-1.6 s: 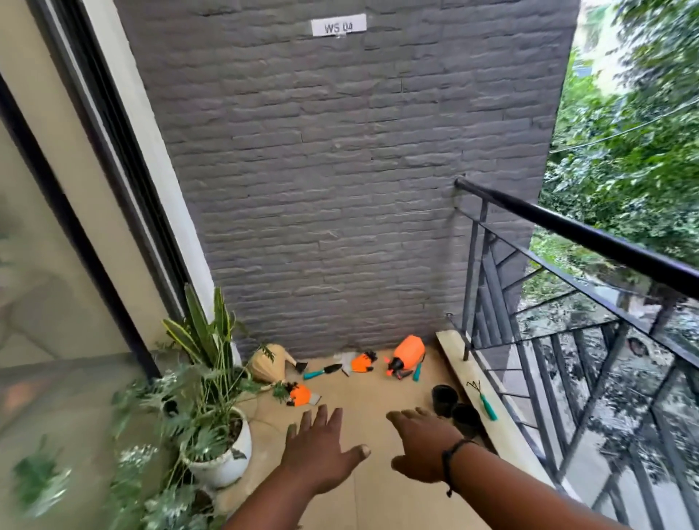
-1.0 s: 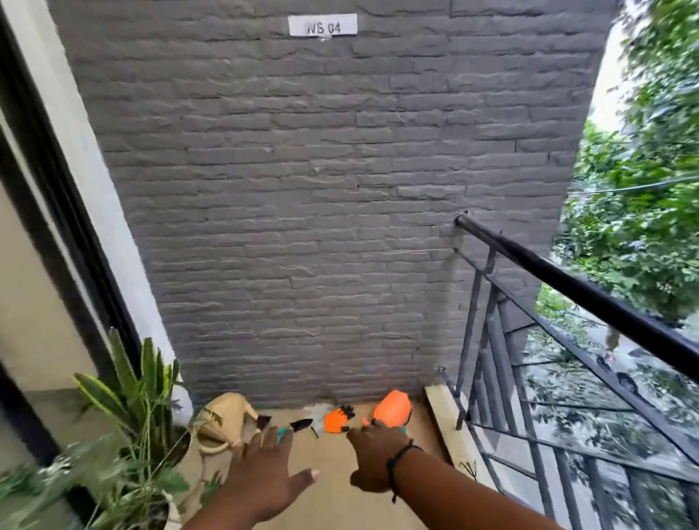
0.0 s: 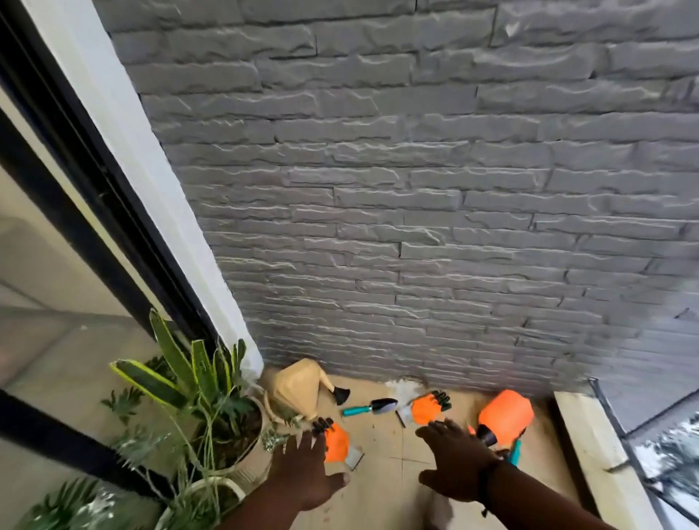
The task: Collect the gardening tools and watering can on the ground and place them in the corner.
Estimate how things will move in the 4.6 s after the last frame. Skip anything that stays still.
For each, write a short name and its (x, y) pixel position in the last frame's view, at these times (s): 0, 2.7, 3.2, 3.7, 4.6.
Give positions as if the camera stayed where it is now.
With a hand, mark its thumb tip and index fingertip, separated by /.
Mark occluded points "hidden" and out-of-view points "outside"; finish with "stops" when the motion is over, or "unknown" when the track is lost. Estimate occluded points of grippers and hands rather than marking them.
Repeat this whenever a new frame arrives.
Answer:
beige watering can: (299, 386) hidden (400, 372) outside hidden

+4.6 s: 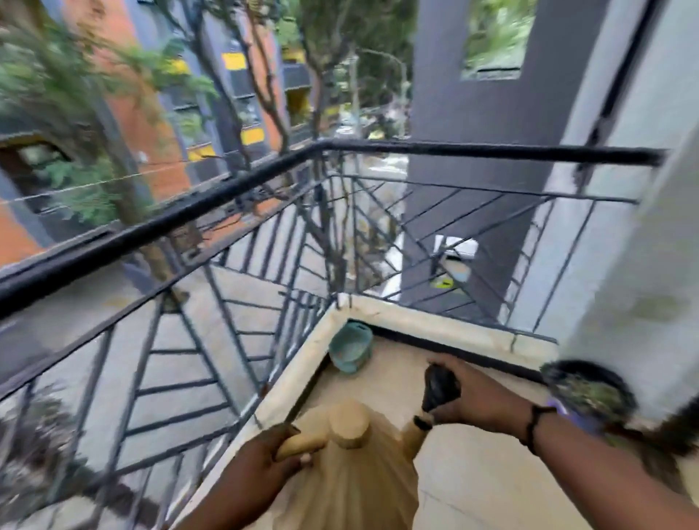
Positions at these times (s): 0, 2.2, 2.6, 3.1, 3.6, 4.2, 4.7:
beige watering can: (349, 472) hidden hidden (470, 377) (478, 385) (479, 390) (479, 390)

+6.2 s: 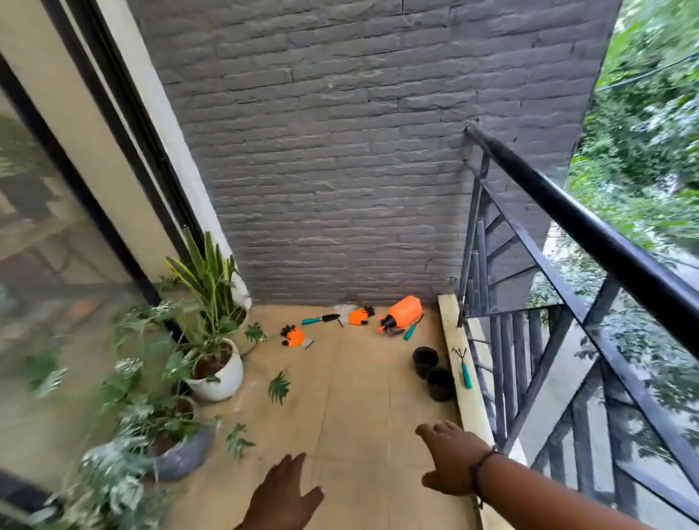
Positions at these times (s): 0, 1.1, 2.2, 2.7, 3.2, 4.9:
orange pump sprayer: (403, 314) (403, 314) (403, 314) (403, 314) (406, 311) (374, 200)
left hand: (327, 478)/(301, 446) (336, 289)/(327, 279) (349, 270)/(348, 269) (371, 323)/(370, 323) (362, 340)/(359, 342) (362, 185)/(363, 190)
right hand: (419, 476)/(419, 428) (382, 284)/(383, 274) unknown

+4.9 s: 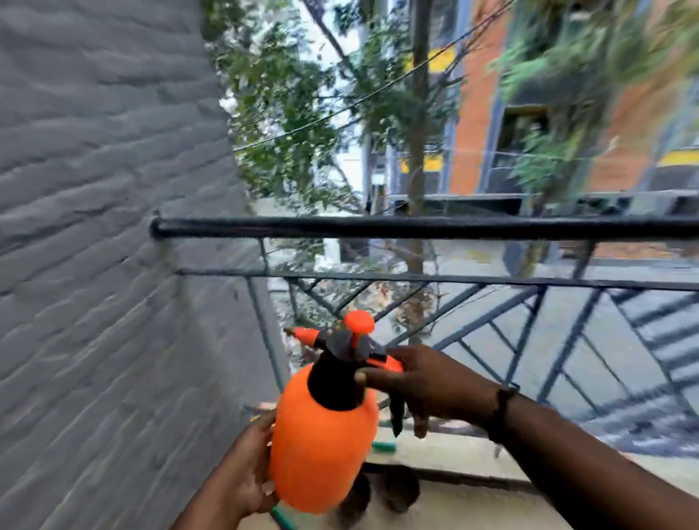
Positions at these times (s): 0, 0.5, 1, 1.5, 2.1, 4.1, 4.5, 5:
orange pump sprayer: (325, 426) (611, 529) outside hidden hidden hidden outside outside
left hand: (337, 428)/(321, 438) (549, 473)/(565, 513) outside unknown
right hand: (353, 378)/(373, 385) outside outside unknown

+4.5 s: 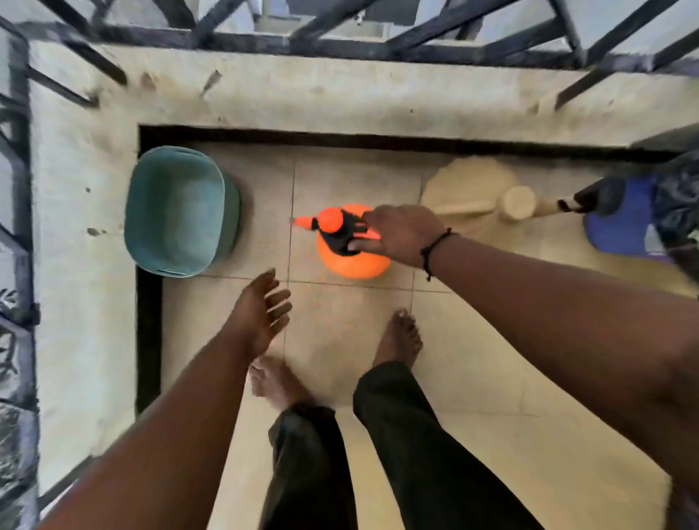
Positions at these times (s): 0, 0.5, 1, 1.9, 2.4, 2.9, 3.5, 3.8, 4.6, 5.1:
orange pump sprayer: (352, 240) (379, 166) (387, 158) (387, 158) (387, 158) (387, 158) (387, 158) hidden hidden hidden
teal plastic basket: (181, 212) (181, 212) (181, 212) (190, 173) (189, 174) (189, 174) (189, 174) hidden hidden hidden
left hand: (275, 273)/(282, 285) (282, 250)/(285, 261) (181, 255)/(169, 271) (147, 202)/(131, 184) (256, 315)/(232, 289) (286, 443)/(253, 401) outside unknown
right hand: (350, 243)/(364, 223) (398, 159)/(418, 136) (308, 264)/(312, 254) (257, 162)/(248, 158) (325, 285)/(330, 262) (294, 433)/(299, 382) outside unknown

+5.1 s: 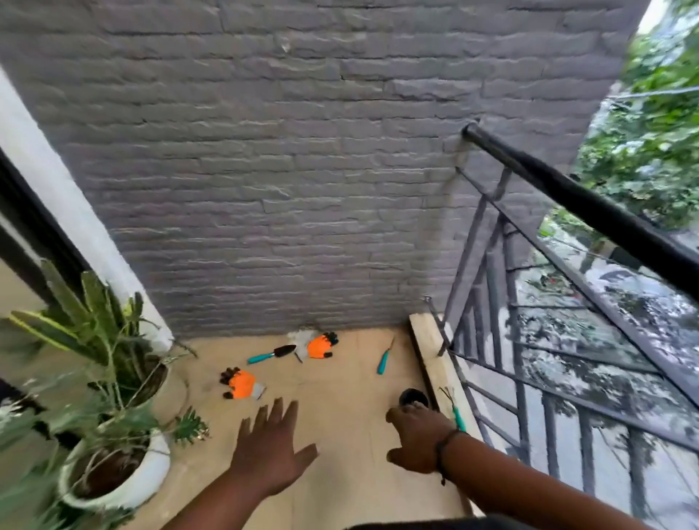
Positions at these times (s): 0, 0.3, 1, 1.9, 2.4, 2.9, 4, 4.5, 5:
teal-handled trowel: (272, 354) (272, 354) (272, 354) (272, 354) (272, 354) (271, 356) (268, 260) (322, 257) (398, 368)
left hand: (318, 439)/(293, 394) (266, 397)/(240, 372) (205, 329)/(192, 317) (230, 361)/(215, 363) (233, 387)/(224, 386) (240, 388)/(232, 387) (233, 229)/(242, 229) (291, 201)/(298, 211) (357, 256)/(361, 280)
right hand: (385, 452)/(387, 412) (330, 387)/(333, 361) (282, 326)/(290, 318) (288, 348)/(293, 347) (227, 386)/(228, 379) (253, 353)/(253, 351) (265, 242)/(272, 250) (322, 256)/(322, 252) (391, 423)/(386, 413)

